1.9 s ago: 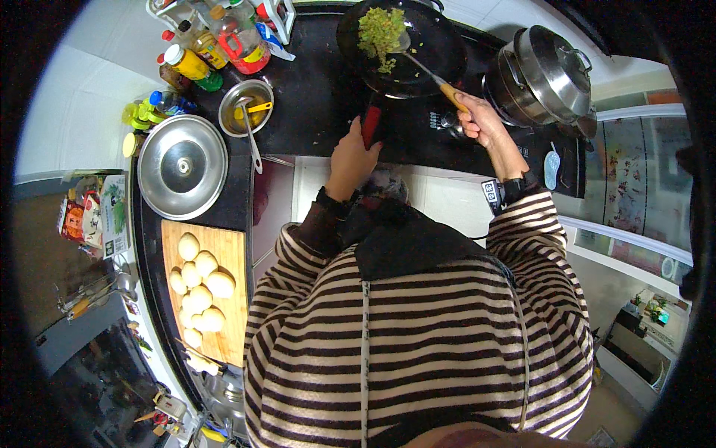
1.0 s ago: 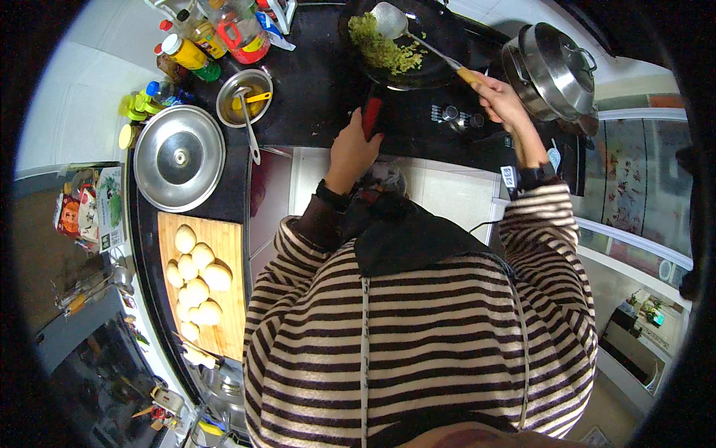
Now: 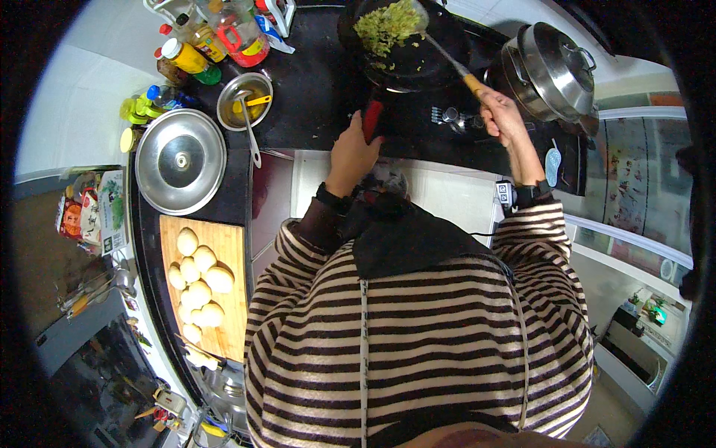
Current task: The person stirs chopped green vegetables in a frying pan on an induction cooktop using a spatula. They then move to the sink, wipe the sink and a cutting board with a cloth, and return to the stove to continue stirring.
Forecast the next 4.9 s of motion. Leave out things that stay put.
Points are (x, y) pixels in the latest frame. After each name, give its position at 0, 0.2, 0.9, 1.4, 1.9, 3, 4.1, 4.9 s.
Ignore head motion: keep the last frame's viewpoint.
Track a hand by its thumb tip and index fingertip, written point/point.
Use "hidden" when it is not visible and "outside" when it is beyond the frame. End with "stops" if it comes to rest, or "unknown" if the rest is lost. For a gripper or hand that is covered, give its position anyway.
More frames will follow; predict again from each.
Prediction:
metal spatula with wooden handle: (447, 57) (467, 51) (455, 65) (441, 81) (437, 61) (441, 61) (458, 86) (466, 68)
right hand: (480, 92)/(475, 85) (499, 99)/(498, 80) (491, 118)/(481, 87) (476, 134)/(459, 99) (460, 100)/(446, 70) (467, 103)/(456, 73) (505, 94)/(491, 99) (496, 119)/(496, 92)

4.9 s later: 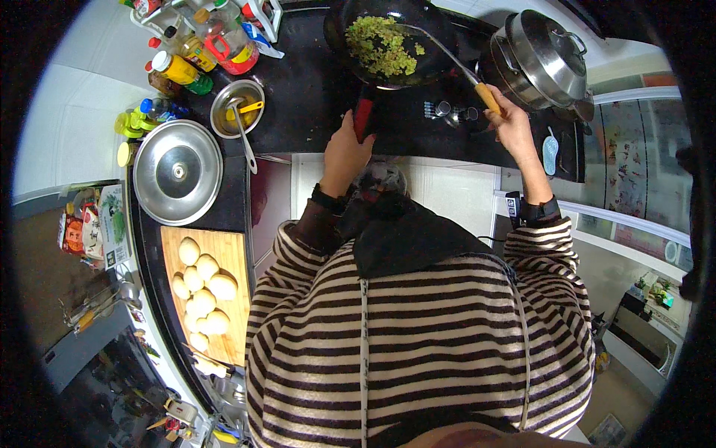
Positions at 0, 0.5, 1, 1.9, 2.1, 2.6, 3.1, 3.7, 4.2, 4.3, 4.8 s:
metal spatula with wooden handle: (455, 60) (441, 86) (439, 73) (437, 60) (428, 53) (426, 54) (427, 65) (453, 46) (439, 47) (442, 47) (469, 64)
right hand: (489, 110)/(487, 82) (485, 145)/(461, 123) (482, 123)/(467, 88) (474, 103)/(462, 71) (459, 96)/(445, 66) (455, 89)/(441, 60) (468, 108)/(453, 76) (479, 82)/(476, 69) (468, 75)/(461, 66) (471, 77)/(465, 68) (506, 75)/(499, 80)

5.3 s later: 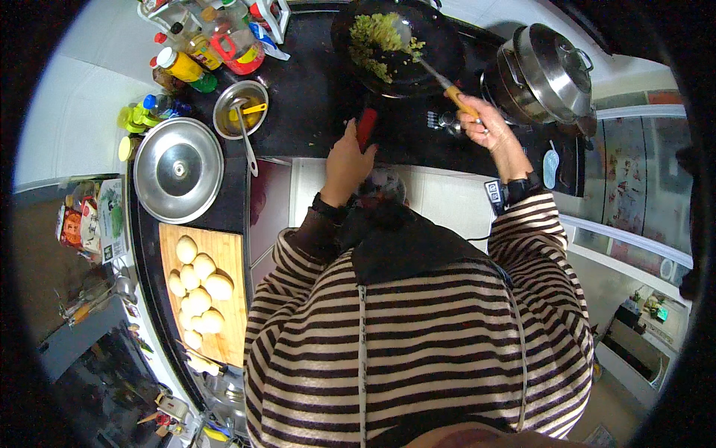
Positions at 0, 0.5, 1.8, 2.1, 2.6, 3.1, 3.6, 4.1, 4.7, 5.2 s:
metal spatula with wooden handle: (434, 74) (456, 67) (437, 66) (435, 73) (440, 88) (443, 86) (442, 82) (452, 78) (444, 89) (440, 83)
right hand: (463, 97)/(449, 94) (479, 113)/(481, 85) (463, 109)/(455, 78) (467, 116)/(457, 89) (476, 138)/(464, 106) (484, 132)/(473, 101) (474, 132)/(462, 103) (484, 129)/(480, 99) (487, 143)/(476, 111) (472, 133)/(467, 103)

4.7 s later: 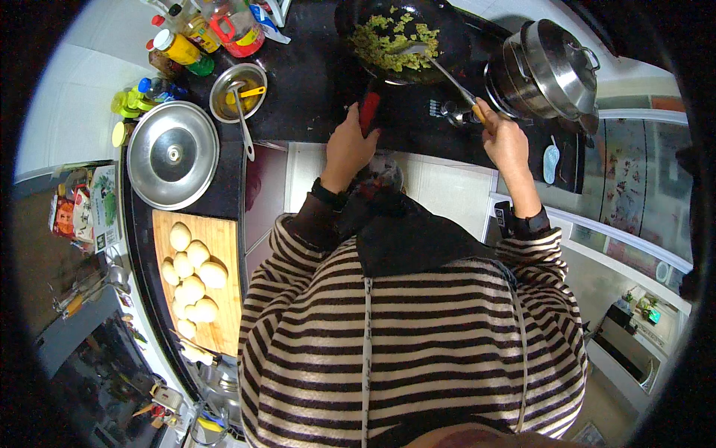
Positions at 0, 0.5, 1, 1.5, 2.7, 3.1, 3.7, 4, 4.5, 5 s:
metal spatula with wooden handle: (449, 77) (445, 71) (455, 65) (464, 62) (460, 69) (456, 71) (464, 55) (461, 62) (415, 66) (409, 74)
right hand: (490, 134)/(481, 101) (475, 123)/(472, 93) (485, 126)/(483, 96) (499, 86)/(492, 87) (487, 107)/(478, 103) (486, 99)/(480, 102) (493, 97)/(482, 96) (485, 100)/(475, 98) (429, 111)/(433, 89) (445, 115)/(441, 100)

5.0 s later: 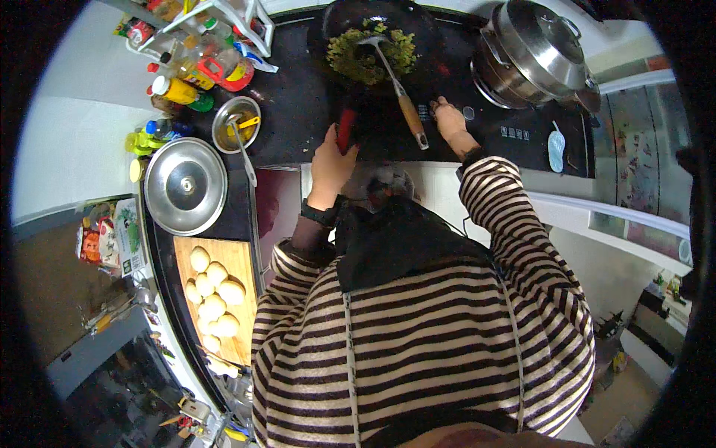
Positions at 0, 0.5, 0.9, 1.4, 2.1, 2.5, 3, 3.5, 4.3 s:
metal spatula with wooden handle: (395, 83) (395, 83) (408, 68) (458, 64) (442, 40) (413, 54) (450, 64) (424, 49) (427, 67)
right hand: (440, 117)/(433, 103) (440, 96)/(452, 98) (434, 114)/(429, 80) (497, 65)/(490, 69) (473, 70)/(471, 52) (445, 74)/(439, 65) (494, 66)/(489, 71) (456, 80)/(450, 66) (495, 96)/(463, 70)

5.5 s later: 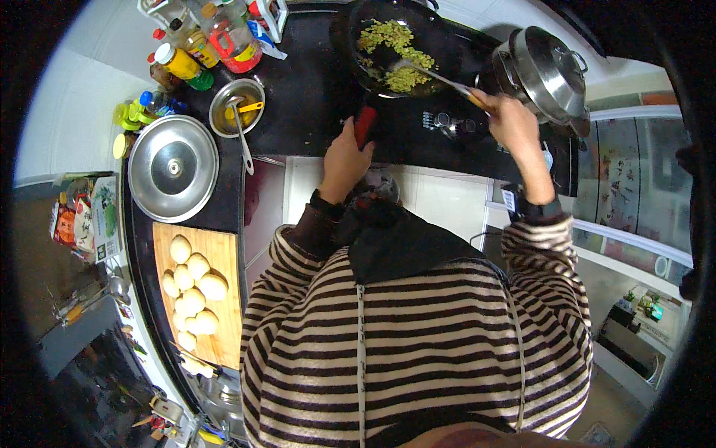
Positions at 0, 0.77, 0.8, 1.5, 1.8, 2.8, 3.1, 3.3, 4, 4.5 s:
metal spatula with wooden handle: (445, 81) (440, 46) (434, 49) (450, 62) (427, 71) (437, 74) (449, 67) (444, 78) (439, 84) (448, 77)
right hand: (496, 112)/(473, 88) (474, 82)/(462, 60) (470, 84)/(455, 62) (490, 101)/(474, 77) (476, 112)/(456, 87) (479, 114)/(463, 90) (484, 112)/(472, 87) (484, 116)/(467, 91) (491, 127)/(475, 103) (485, 123)/(470, 95)

